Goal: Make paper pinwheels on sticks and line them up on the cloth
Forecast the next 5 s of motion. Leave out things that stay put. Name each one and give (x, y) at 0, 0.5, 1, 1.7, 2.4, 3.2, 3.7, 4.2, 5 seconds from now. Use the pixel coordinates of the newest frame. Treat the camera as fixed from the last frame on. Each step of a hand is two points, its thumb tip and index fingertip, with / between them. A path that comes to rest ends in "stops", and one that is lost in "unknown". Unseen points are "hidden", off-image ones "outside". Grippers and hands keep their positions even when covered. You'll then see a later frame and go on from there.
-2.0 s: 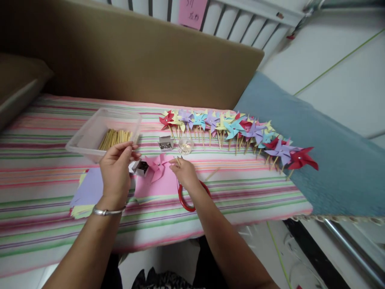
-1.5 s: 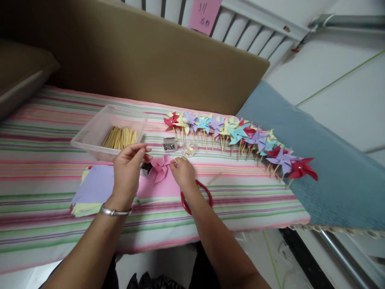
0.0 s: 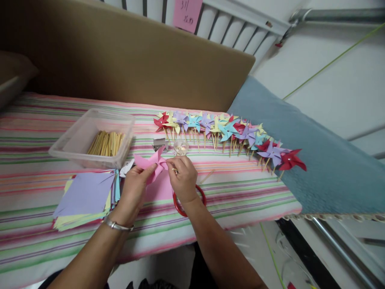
pink paper pinwheel: (155, 164) (157, 165) (160, 168) (156, 169) (164, 173) stops
left hand: (158, 164)/(155, 168) (159, 167)/(156, 172) (163, 169)/(159, 172) (158, 168)/(151, 173) (162, 174)/(162, 172) (157, 171)/(160, 171) stops
right hand: (170, 162)/(165, 163) (167, 163)/(167, 162) (165, 168)/(171, 171) (165, 168)/(163, 166) (164, 167)/(163, 167) (166, 169)/(162, 171) stops

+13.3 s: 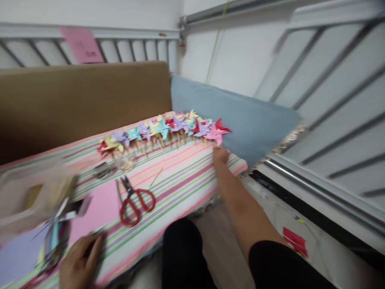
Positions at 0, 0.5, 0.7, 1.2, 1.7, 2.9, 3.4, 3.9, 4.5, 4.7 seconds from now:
purple paper square: (19, 257) (19, 257) (19, 257) (16, 257) (41, 242) (97, 193) (99, 196) (72, 194) (70, 194) (58, 198)
red-handled scissors: (133, 197) (133, 197) (133, 197) (133, 197) (133, 197) (133, 197) (133, 197) (128, 201) (115, 204) (101, 215)
left hand: (103, 243)/(101, 239) (97, 243)/(99, 244) (87, 244)/(91, 244) (35, 243)/(30, 238) (39, 252)/(24, 250) (65, 196)/(75, 192) (83, 198)/(86, 192) (48, 203)/(50, 200) (40, 205)/(52, 201) (24, 210)/(35, 207)
right hand: (214, 148)/(216, 148) (190, 162)/(191, 160) (131, 177)/(134, 175) (95, 201)/(97, 200) (95, 203)/(95, 204) (99, 184)/(96, 188) (98, 189)/(100, 189) (131, 207)/(134, 194) (105, 212)/(110, 199) (92, 224)/(93, 208)

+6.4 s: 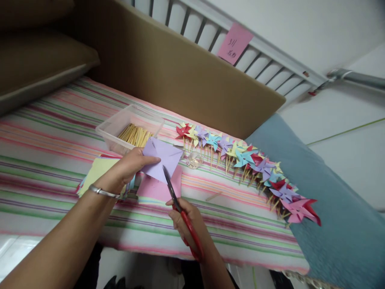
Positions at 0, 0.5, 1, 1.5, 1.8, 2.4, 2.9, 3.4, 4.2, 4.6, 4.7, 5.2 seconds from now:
purple paper square: (161, 159) (162, 158) (160, 156) (171, 175) (172, 186) (182, 165) (156, 143) (155, 143) (159, 145) stops
red-handled scissors: (180, 212) (179, 211) (179, 212) (224, 188) (195, 182) (206, 180) (189, 191) (181, 200) (179, 197) stops
left hand: (163, 161)/(162, 158) (163, 160)/(162, 158) (160, 157)/(159, 156) (170, 175)/(172, 174) (174, 185)/(174, 184) (185, 169)/(183, 166) (158, 146)/(154, 141) (155, 146)/(153, 144) (159, 149)/(158, 147) stops
right hand: (167, 211)/(166, 206) (166, 210)/(166, 206) (167, 212)/(167, 210) (207, 187)/(209, 175) (184, 187)/(185, 176) (193, 175)/(197, 169) (177, 190)/(176, 179) (168, 200)/(164, 194) (164, 197)/(163, 193) stops

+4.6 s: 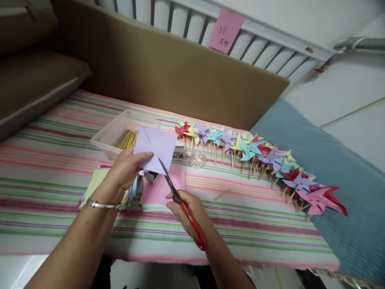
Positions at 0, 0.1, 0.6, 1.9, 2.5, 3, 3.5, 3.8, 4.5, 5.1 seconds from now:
purple paper square: (154, 150) (154, 150) (153, 150) (180, 167) (156, 153) (157, 156) (156, 156) (156, 156) (180, 189) (195, 186)
red-handled scissors: (180, 202) (180, 202) (178, 201) (211, 183) (191, 202) (188, 205) (187, 205) (187, 206) (213, 189) (221, 185)
left hand: (155, 154)/(154, 153) (154, 154)/(154, 154) (154, 153)/(153, 152) (183, 172)/(181, 165) (158, 160)/(157, 161) (158, 162)/(157, 163) (158, 162)/(157, 163) (157, 162)/(157, 164) (179, 191)/(180, 188) (188, 176)/(188, 175)
right hand: (167, 204)/(166, 201) (167, 203)/(166, 202) (167, 205)/(166, 201) (199, 182)/(202, 172) (178, 205)/(175, 197) (176, 208)/(173, 202) (174, 208)/(173, 203) (176, 209)/(173, 203) (201, 187)/(202, 176) (210, 182)/(215, 175)

